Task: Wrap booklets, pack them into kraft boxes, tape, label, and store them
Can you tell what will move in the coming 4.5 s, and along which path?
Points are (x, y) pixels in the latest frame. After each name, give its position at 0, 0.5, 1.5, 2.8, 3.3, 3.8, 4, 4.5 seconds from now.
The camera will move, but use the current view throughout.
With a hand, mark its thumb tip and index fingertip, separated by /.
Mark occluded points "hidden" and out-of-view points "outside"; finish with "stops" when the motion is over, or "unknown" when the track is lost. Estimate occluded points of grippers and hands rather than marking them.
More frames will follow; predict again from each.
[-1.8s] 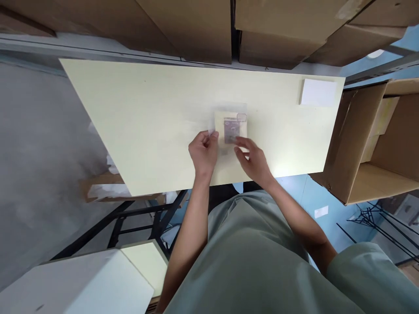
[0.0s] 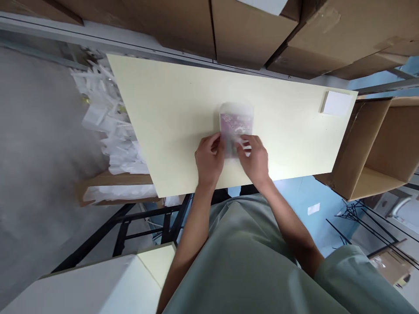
pink illustrated booklet: (236, 133) (198, 127) (180, 116) stops
translucent wrapping sheet: (236, 130) (198, 123) (180, 116) stops
left hand: (221, 139)/(224, 136) (174, 138)/(181, 124) outside outside outside outside outside outside
right hand: (238, 143)/(239, 137) (213, 133)/(218, 129) outside outside outside outside outside (297, 310)/(282, 244)

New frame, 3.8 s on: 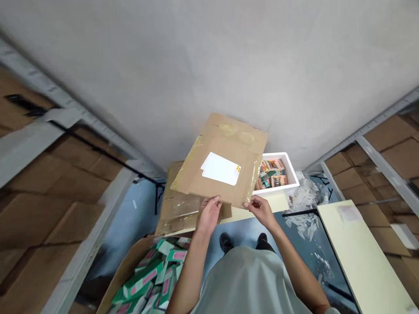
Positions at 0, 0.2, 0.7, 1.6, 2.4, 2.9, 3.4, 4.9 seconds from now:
kraft box with white label: (223, 160) (274, 157) (390, 223) outside outside outside outside outside
left hand: (218, 197)/(214, 196) (257, 190)/(253, 187) (341, 208)/(338, 205) (404, 234)/(398, 232) (407, 249)/(401, 248) (404, 250)/(399, 228) (402, 247)/(391, 242) (394, 238)/(380, 240)
right hand: (243, 203)/(249, 206) (299, 197)/(296, 196) (402, 254)/(392, 251) unknown

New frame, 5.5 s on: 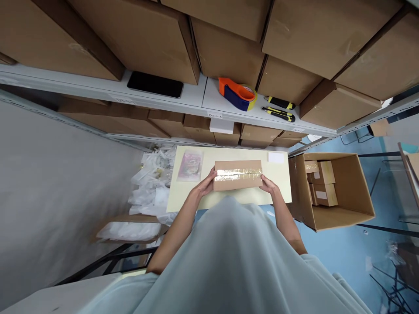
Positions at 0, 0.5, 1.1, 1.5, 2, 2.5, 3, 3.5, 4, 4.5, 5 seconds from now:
kraft box with white label: (238, 174) (234, 168) (229, 165) stops
orange and blue tape dispenser: (237, 94) (237, 94) (237, 94) (234, 94) (231, 94) (241, 154) (240, 169) (250, 173) (256, 177) (253, 185) (255, 187)
left hand: (218, 171)/(222, 166) (218, 160)/(221, 162) (218, 164)/(209, 155) (230, 120)/(233, 102) (227, 122)/(226, 108) (234, 173)/(234, 168) (229, 171)/(231, 161) (231, 191)/(242, 188) (233, 196)/(245, 189) (221, 206)/(242, 209) (222, 205)/(240, 203)
right hand: (257, 175)/(251, 173) (253, 166)/(248, 163) (250, 168)/(254, 159) (239, 113)/(241, 100) (233, 108)/(235, 101) (235, 166)/(228, 163) (235, 185)/(235, 174) (252, 183)/(249, 182) (258, 182)/(254, 184) (258, 185)/(259, 191) (259, 187)/(260, 195)

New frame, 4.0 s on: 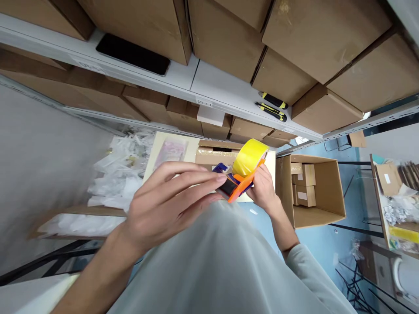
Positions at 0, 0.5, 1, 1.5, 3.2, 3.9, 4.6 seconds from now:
orange and blue tape dispenser: (242, 172) (239, 179) (241, 181) (237, 184) (224, 199) (228, 171) (221, 150)
left hand: (216, 188)/(229, 181) (200, 198)/(224, 200) (201, 198)/(223, 195) (198, 214)/(222, 216) (187, 212)/(201, 191) (181, 155)/(168, 137) (182, 152)/(175, 145)
right hand: (244, 178)/(240, 179) (244, 180)/(244, 187) (245, 183)/(245, 191) (240, 185)/(244, 193) (228, 204)/(226, 207) (224, 177)/(234, 176) (214, 151)/(228, 153)

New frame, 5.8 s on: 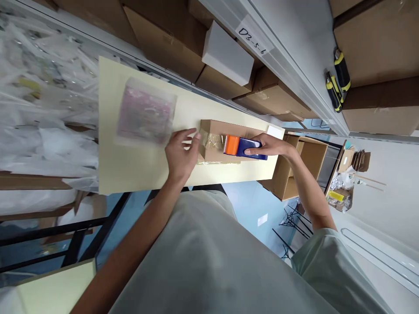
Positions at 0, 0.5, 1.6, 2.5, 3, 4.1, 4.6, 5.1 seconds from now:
kraft box with white label: (226, 142) (232, 145) (242, 146) (246, 178) (248, 202) (237, 168) (242, 153) (251, 156)
orange and blue tape dispenser: (244, 147) (245, 148) (268, 147) (280, 133) (297, 5) (299, 14) stops
left hand: (204, 136)/(198, 130) (213, 137)/(210, 136) (214, 136)/(210, 139) (219, 137)/(220, 122) (331, 19)/outside (210, 153)/(204, 156) unknown
right hand: (244, 155)/(252, 155) (244, 157)/(257, 155) (266, 155)/(269, 151) (287, 145)/(285, 140) (314, 36)/(317, 16) (248, 154)/(248, 151) (254, 170)/(251, 163) (273, 152)/(255, 153)

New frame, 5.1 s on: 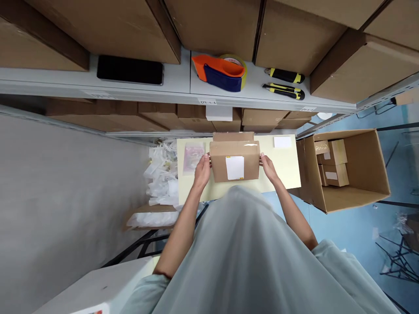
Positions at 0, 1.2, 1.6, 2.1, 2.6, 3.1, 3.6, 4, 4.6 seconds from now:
pink illustrated booklet: (193, 157) (193, 157) (193, 157) (193, 157) (193, 157) (193, 157) (193, 157) (195, 158) (204, 168)
translucent wrapping sheet: (193, 157) (193, 157) (193, 157) (193, 157) (193, 157) (193, 157) (193, 157) (194, 156) (204, 164)
left hand: (206, 153)/(213, 153) (213, 166)/(206, 154) (228, 171)/(212, 156) (240, 168)/(238, 155) (242, 169)/(245, 158) (202, 173)/(216, 163) (181, 167)/(180, 165) (189, 162)/(186, 167) (197, 176)/(205, 168)
right hand: (262, 152)/(255, 158) (260, 162)/(264, 153) (246, 166)/(255, 155) (250, 176)/(246, 167) (239, 180)/(237, 176) (198, 185)/(201, 180) (187, 173)/(192, 166) (194, 168)/(197, 165) (209, 174)/(220, 171)

